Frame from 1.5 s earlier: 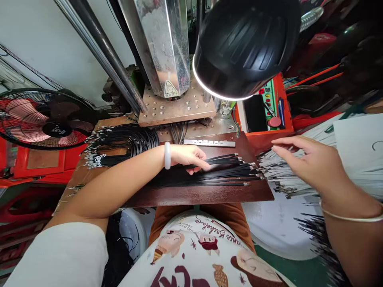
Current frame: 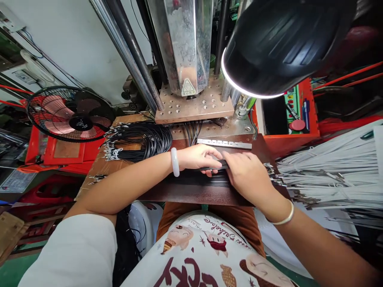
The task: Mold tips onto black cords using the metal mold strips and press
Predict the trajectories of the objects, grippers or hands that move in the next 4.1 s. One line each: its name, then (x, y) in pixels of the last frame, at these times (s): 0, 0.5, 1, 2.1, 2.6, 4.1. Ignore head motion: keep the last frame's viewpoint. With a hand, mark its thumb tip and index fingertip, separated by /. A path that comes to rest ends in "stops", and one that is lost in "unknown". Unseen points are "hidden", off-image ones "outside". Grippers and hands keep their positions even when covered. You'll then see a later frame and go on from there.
slotted metal mold strip: (224, 143) (218, 142) (213, 167) (222, 164) (229, 163) (226, 164)
small bunch of black cords: (220, 165) (197, 150) (192, 156) (222, 190) (225, 190) (221, 192)
left hand: (217, 166)/(220, 161) (215, 141)/(222, 141) (211, 143)/(213, 143) (217, 162)/(217, 165) (221, 165)/(218, 170) (213, 168)/(214, 171)
right hand: (234, 165)/(230, 155) (216, 147)/(214, 140) (218, 156)/(217, 155) (229, 165)/(224, 166) (235, 160)/(231, 162) (244, 159)/(241, 161)

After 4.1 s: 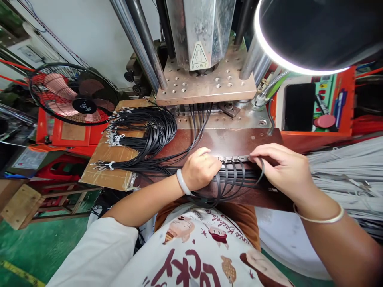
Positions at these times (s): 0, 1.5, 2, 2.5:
slotted metal mold strip: hidden (199, 93) (207, 110) (214, 127)
small bunch of black cords: (224, 190) (208, 194) stops
small bunch of black cords: (193, 143) (193, 143) (202, 147) (211, 151)
left hand: (217, 164)/(218, 166) (182, 114)/(188, 102) unknown
right hand: (254, 156)/(251, 158) (237, 125)/(236, 127) unknown

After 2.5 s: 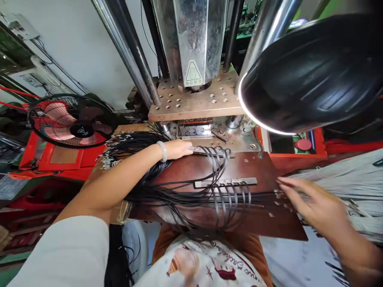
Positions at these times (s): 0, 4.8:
left hand: (189, 151)/(187, 151) (170, 225)/(171, 217)
right hand: (272, 184)/(265, 172) (242, 245)/(237, 243)

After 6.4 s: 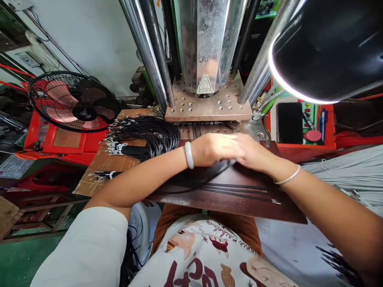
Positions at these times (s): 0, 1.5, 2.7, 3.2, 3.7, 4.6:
small bunch of black cords: (212, 171) (222, 200) (218, 206) (216, 211) (216, 211) (214, 213)
left hand: (236, 156)/(245, 158) (217, 165)/(223, 167) (210, 161)/(214, 163) (216, 176)/(214, 178) (214, 173)/(215, 176) (179, 136)/(178, 130)

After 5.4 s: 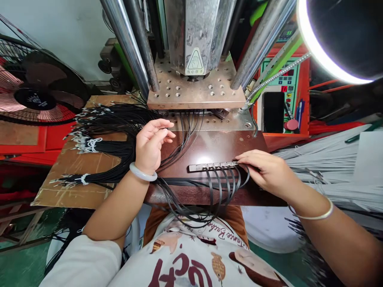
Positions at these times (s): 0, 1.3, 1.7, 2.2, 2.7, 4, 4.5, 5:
slotted metal mold strip: hidden (206, 122) (194, 127) (210, 129) stops
slotted metal mold strip: (214, 166) (220, 166) (220, 166) (220, 166) (220, 166) hidden (190, 97) (189, 95)
small bunch of black cords: (183, 143) (205, 156) (203, 159) (188, 167) (196, 153) hidden hidden hidden
small bunch of black cords: (206, 215) (211, 208) (211, 208) (211, 208) (211, 208) (180, 141) (180, 148) (177, 149)
left hand: (167, 129)/(168, 124) (185, 119)/(181, 114) (178, 123)/(180, 125) (192, 124)/(198, 140) (205, 112)/(210, 126) unknown
right hand: (244, 163)/(234, 163) (212, 109)/(214, 117) (203, 118)/(205, 124) unknown

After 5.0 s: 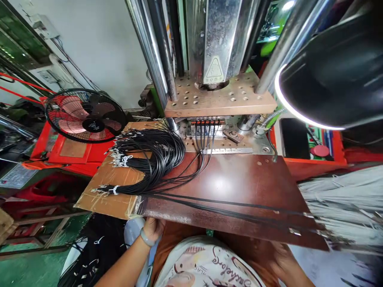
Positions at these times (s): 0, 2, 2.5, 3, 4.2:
thick tied bundle of black cords: hidden (90, 268) (90, 252) (32, 279) (283, 279)
left hand: (163, 207)/(166, 204) (86, 252)/(86, 253) (87, 238)/(92, 238) outside/(72, 264) (216, 275)/(211, 258)

